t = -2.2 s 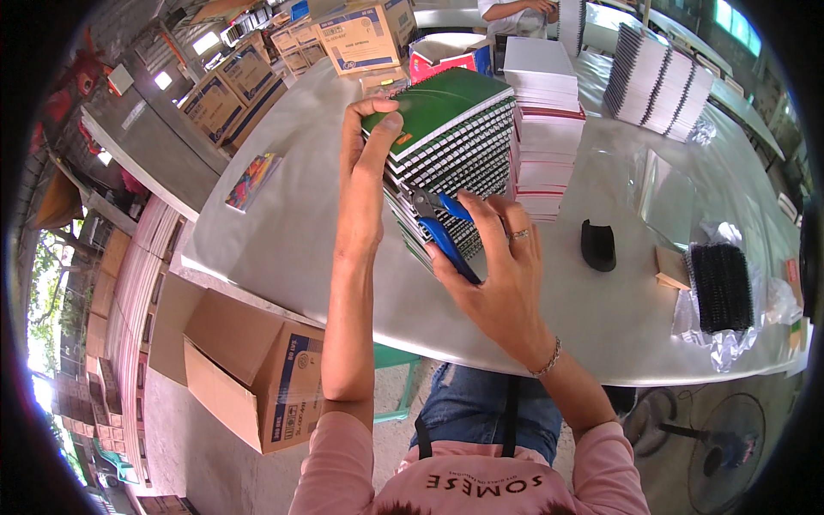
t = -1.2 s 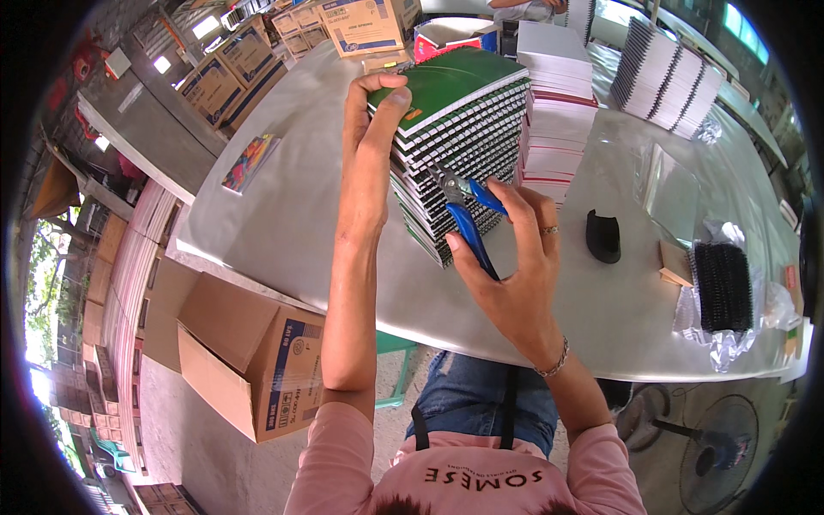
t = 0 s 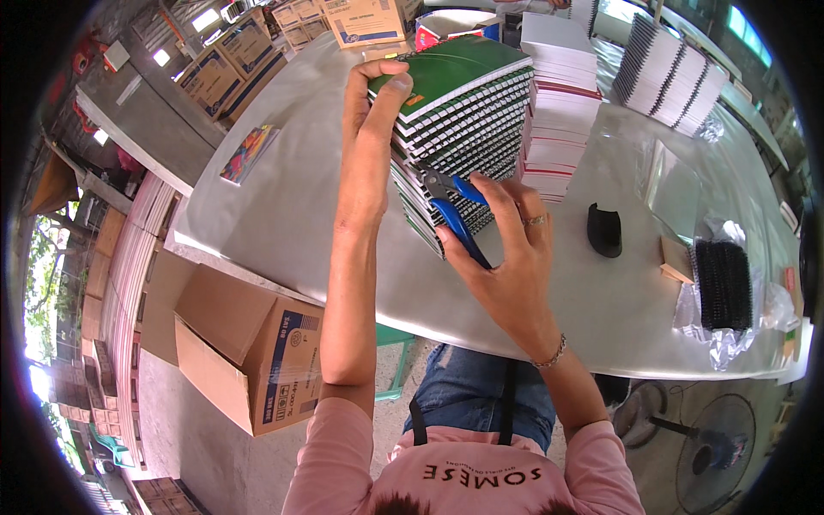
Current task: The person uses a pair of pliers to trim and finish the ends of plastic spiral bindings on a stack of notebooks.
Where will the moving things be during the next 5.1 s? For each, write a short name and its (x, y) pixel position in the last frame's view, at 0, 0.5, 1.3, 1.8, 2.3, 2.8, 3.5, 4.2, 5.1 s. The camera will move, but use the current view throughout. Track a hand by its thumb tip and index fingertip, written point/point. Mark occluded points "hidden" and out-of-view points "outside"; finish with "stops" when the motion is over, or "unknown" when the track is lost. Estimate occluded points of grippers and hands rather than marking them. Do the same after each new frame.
blue-handled pliers: (451, 203) (474, 209) (460, 217) (457, 222) (453, 220) (458, 229) (463, 233) (463, 238) (454, 244)
right hand: (447, 233)/(480, 179) (454, 241)/(489, 191) (450, 246)/(467, 208) (444, 249)/(466, 204) (446, 247)/(476, 199) (452, 254)/(480, 204) (449, 259)/(479, 215) (452, 262)/(479, 218) (454, 260)/(457, 230)

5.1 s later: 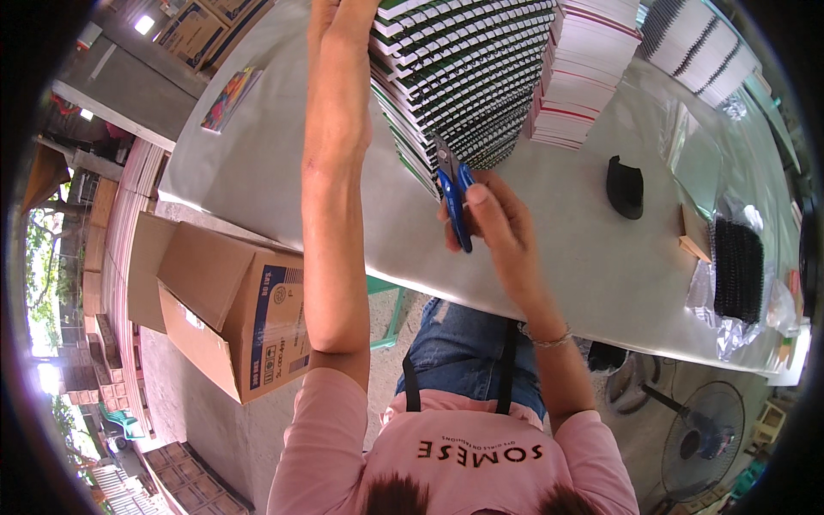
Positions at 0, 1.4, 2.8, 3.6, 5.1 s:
blue-handled pliers: (455, 188) (468, 198) (463, 197) (463, 199) (468, 209)
right hand: (454, 209)/(458, 172) (451, 216)/(468, 180) (454, 217)/(482, 176) (456, 223)/(481, 180) (458, 227)/(478, 188)

